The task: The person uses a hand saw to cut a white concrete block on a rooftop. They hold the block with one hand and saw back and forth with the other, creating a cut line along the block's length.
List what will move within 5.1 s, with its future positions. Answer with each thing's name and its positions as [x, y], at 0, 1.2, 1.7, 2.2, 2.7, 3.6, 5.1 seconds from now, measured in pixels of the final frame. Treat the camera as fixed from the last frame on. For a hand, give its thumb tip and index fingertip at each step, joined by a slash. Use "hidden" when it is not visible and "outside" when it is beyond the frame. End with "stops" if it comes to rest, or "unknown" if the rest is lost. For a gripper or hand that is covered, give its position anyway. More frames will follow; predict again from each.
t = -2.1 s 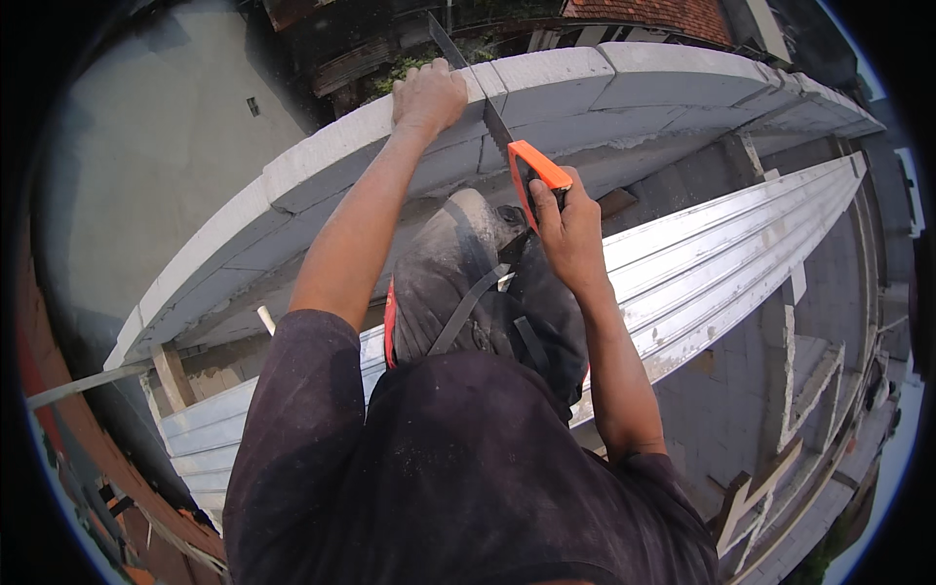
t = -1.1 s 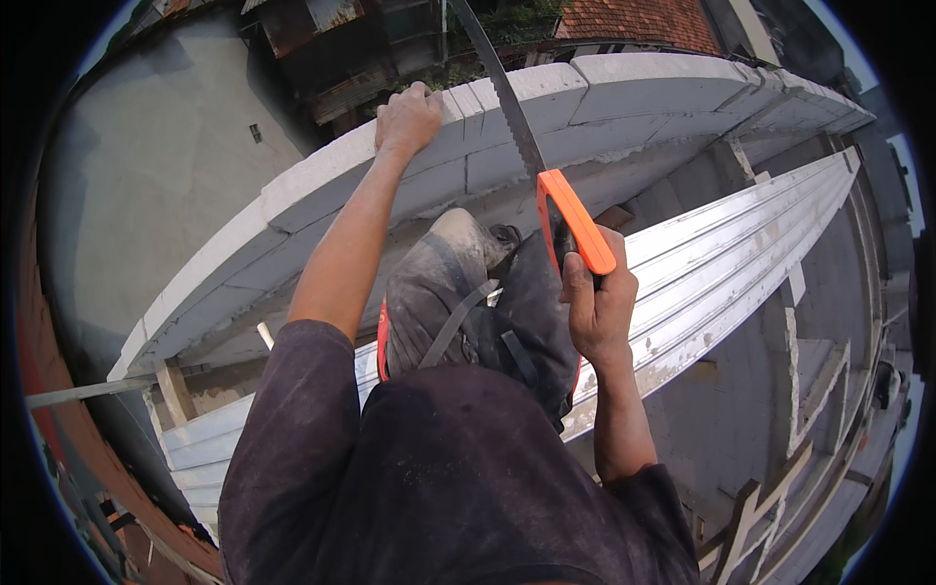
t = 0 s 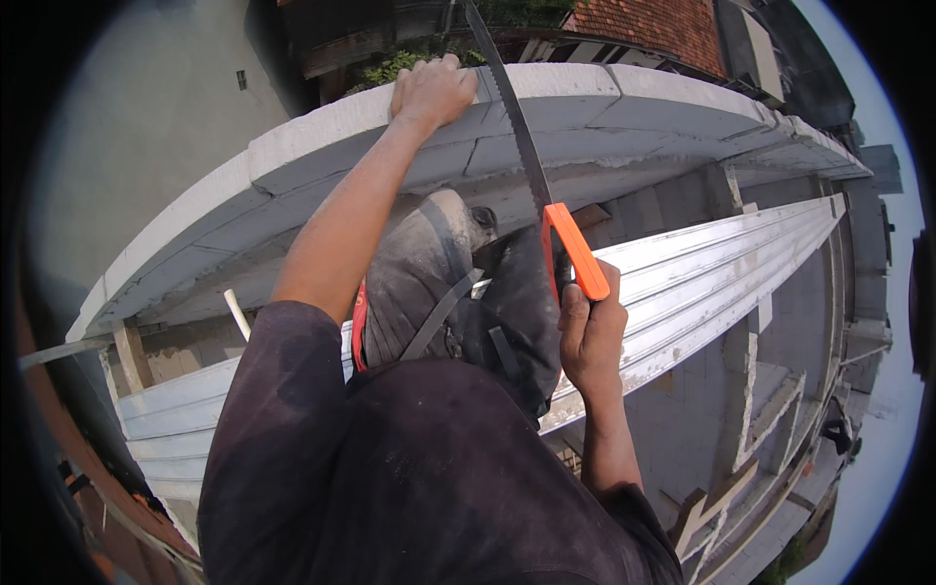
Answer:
hand saw with orange handle: [546, 206] [560, 278] [555, 288] [554, 296] [551, 286] [531, 162] [522, 145]
right hand: [577, 282]/[580, 266] [577, 342]/[578, 327] [573, 344]/[571, 335] [568, 357]/[570, 340] [565, 345]/[565, 330] [540, 225]/[555, 222] [527, 207]/[542, 204]

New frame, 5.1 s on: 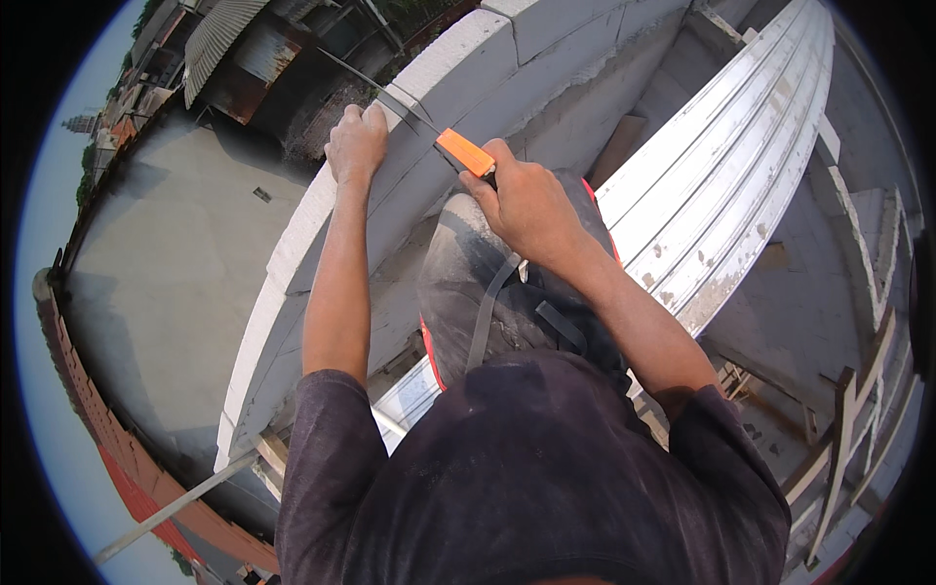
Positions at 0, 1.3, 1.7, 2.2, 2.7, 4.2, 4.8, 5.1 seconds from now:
hand saw with orange handle: [440, 137] [552, 241] [465, 158] [487, 172] [474, 163] [627, 220] [645, 221] [655, 215]
left hand: [373, 106]/[361, 117] [372, 107]/[359, 118] [369, 105]/[357, 117] [373, 107]/[361, 118] [370, 105]/[357, 116] [431, 109]/[380, 85] [430, 117]/[384, 84] [431, 118]/[383, 85]
right hand: [483, 185]/[499, 171] [575, 295]/[586, 270] [495, 213]/[514, 197] [523, 223]/[535, 209] [507, 218]/[525, 204] [667, 329]/[666, 297] [679, 315]/[673, 299] [686, 306]/[678, 292]

